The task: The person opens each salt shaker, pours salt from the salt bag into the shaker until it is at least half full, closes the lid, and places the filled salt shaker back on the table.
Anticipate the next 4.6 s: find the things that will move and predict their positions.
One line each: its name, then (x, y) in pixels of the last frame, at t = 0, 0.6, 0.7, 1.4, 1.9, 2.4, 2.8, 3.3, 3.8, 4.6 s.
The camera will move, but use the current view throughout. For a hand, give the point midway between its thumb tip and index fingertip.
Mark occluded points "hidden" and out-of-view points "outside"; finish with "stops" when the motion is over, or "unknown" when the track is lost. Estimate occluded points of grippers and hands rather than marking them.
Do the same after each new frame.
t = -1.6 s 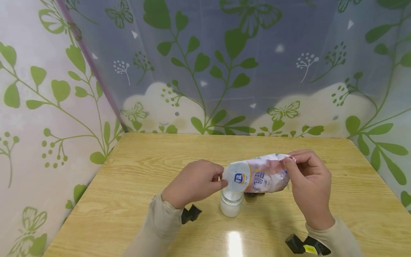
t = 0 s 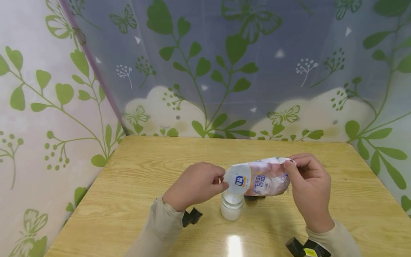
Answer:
white and pink salt bag: (258, 178) (257, 178) (258, 178) (260, 180) (263, 181) (266, 178) (265, 178) (267, 180) (275, 177) (284, 179)
left hand: (222, 184) (222, 184) (222, 184) (224, 182) (229, 180) (233, 176) (235, 176) (242, 176) (255, 169) (274, 163)
right hand: (284, 163) (284, 164) (284, 164) (290, 168) (295, 171) (298, 166) (293, 164) (292, 169) (298, 171) (301, 179)

